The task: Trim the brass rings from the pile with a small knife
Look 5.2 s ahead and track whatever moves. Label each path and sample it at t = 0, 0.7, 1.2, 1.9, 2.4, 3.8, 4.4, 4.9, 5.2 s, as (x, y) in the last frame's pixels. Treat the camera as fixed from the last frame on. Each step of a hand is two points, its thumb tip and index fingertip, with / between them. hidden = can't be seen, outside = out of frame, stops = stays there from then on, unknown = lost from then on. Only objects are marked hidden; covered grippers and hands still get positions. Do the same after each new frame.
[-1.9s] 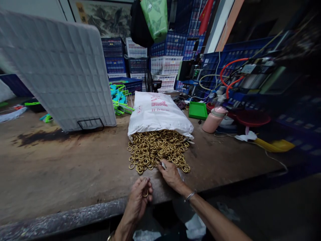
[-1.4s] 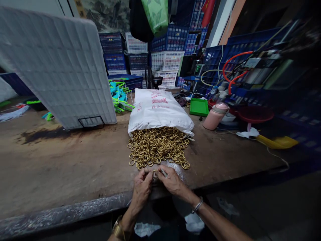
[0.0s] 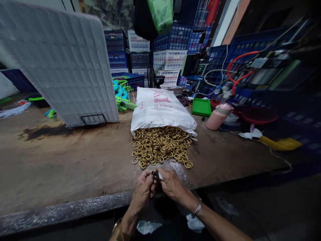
small knife with white handle: (158, 175) (161, 161) (162, 158) (166, 165) (162, 168) (157, 176) (163, 160) (160, 160) (169, 162)
small bunch of brass rings: hidden (150, 192) (148, 189) hidden hidden hidden (151, 192) (150, 192) (152, 185)
brass ring: hidden hidden hidden (158, 172) (155, 176) (154, 173) (157, 179) (154, 185) hidden
left hand: (154, 173)/(153, 175) (154, 176)/(157, 180) (151, 175)/(153, 173) (158, 169)/(157, 176) (157, 174)/(156, 178) (156, 175)/(153, 178) (158, 180)/(156, 183) (154, 177)/(156, 178) (155, 169)/(152, 175)
right hand: (163, 179)/(158, 178) (164, 164)/(161, 162) (163, 160)/(162, 161) (159, 168)/(161, 172) (156, 170)/(157, 175) (163, 178)/(157, 177) (168, 165)/(164, 163) (162, 163)/(160, 162) (162, 163)/(163, 168)

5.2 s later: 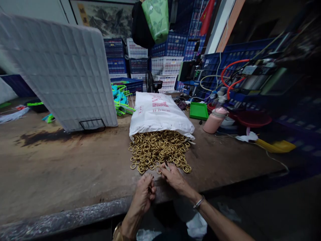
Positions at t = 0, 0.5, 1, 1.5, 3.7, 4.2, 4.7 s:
small knife with white handle: (167, 166) (165, 170) (162, 173) (161, 170) (165, 156) (172, 136) (165, 136)
brass ring: (159, 171) (156, 177) (155, 175) (154, 178) hidden hidden hidden
right hand: (161, 168)/(161, 173) (158, 172)/(160, 179) (156, 172)/(158, 178) (155, 171)/(156, 177) (166, 158)/(165, 149) (176, 138)/(171, 134) (167, 139)/(162, 134)

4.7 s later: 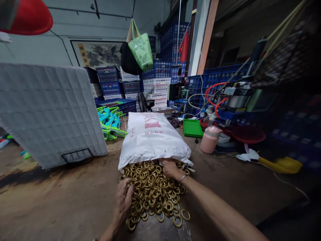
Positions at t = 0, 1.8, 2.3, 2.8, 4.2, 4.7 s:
small knife with white handle: (160, 163) (156, 166) (181, 189) (176, 214) outside outside
pile of brass rings: (152, 188) (152, 203) (154, 201) (153, 198) (152, 193) (152, 193)
left hand: (132, 185)/(133, 181) (149, 169)/(148, 170) (122, 200)/(125, 195) unknown
right hand: (163, 167)/(157, 161) (156, 170)/(154, 165) (186, 195)/(174, 184) (181, 223)/(172, 204) outside outside

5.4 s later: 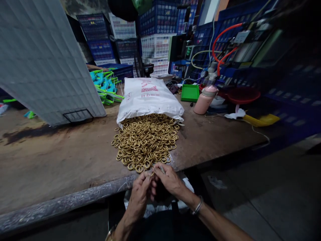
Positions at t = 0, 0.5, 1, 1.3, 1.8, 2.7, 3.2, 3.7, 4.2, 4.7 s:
small knife with white handle: (162, 170) (156, 176) (156, 173) (150, 169) (150, 165) (163, 148) (168, 143) (163, 143) (159, 150) (155, 151)
brass ring: (152, 174) (150, 173) (156, 187) (145, 183) (139, 189) hidden hidden hidden hidden hidden
brass ring: hidden hidden hidden hidden hidden hidden hidden (155, 145) (152, 150) (147, 157)
left hand: (151, 175)/(153, 180) (150, 175)/(151, 180) (153, 185)/(156, 194) (144, 180)/(147, 183) (140, 175)/(142, 178) (154, 152)/(156, 153) (153, 144)/(154, 147) (154, 146)/(155, 150) (150, 148)/(150, 154) unknown
right hand: (155, 168)/(155, 174) (160, 181)/(154, 178) (161, 178)/(156, 174) (156, 173)/(149, 162) (155, 168)/(149, 165) (156, 153)/(158, 155) (161, 142)/(160, 144) (156, 143)/(158, 148) (156, 150)/(155, 154) (162, 153)/(157, 152)

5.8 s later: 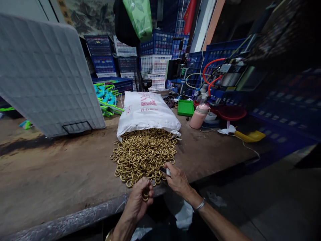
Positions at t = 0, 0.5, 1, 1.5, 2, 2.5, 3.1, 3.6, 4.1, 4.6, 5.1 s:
small knife with white handle: (167, 171) (168, 169) (166, 171) (164, 187) (158, 198) (156, 201) (152, 191) (158, 180) stops
brass ring: (145, 197) hidden hidden hidden hidden hidden (141, 232) hidden hidden hidden hidden
brass ring: hidden hidden (159, 177) (156, 191) (153, 196) (152, 202) (144, 211) hidden hidden hidden hidden
left hand: (150, 179)/(148, 185) (157, 177)/(156, 176) (158, 177)/(159, 180) (157, 192)/(158, 201) (155, 197)/(154, 203) (155, 203)/(153, 211) (147, 207)/(149, 214) (146, 192)/(148, 196) (151, 187)/(151, 190) (150, 188)/(151, 196) (149, 188)/(149, 196)
right hand: (167, 173)/(164, 170) (164, 170)/(162, 170) (160, 171)/(162, 182) (156, 185)/(160, 193) (162, 202)/(157, 200) (163, 202)/(157, 197) (159, 192)/(153, 187) (155, 181)/(155, 184) (152, 181)/(154, 186) (152, 181)/(155, 188) (152, 183)/(154, 190)

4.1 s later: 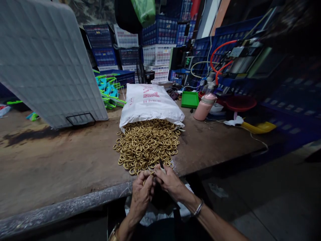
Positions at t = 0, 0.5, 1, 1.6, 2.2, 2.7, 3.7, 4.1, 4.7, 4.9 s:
small knife with white handle: (162, 168) (163, 168) (163, 170) (160, 173) (160, 174) (153, 182) (150, 177) (152, 173) (160, 171) (158, 175)
brass ring: hidden hidden hidden hidden hidden hidden (133, 220) (137, 206) hidden hidden
brass ring: (153, 174) (153, 175) (153, 176) (151, 178) (152, 179) (148, 180) (139, 198) (139, 198) hidden hidden
left hand: (154, 174)/(153, 177) (153, 175)/(154, 182) (151, 175)/(152, 182) (151, 178)/(152, 186) (150, 178)/(152, 186) (150, 181)/(149, 187) (137, 192)/(142, 196) (140, 185)/(141, 188) (150, 182)/(153, 181) (151, 181)/(153, 183)
right hand: (155, 168)/(157, 174) (154, 168)/(158, 176) (154, 171)/(156, 177) (152, 172)/(155, 178) (155, 173)/(155, 179) (160, 186)/(154, 182) (154, 179)/(151, 171) (155, 176)/(152, 175) (152, 174)/(154, 180) (151, 175)/(155, 182)

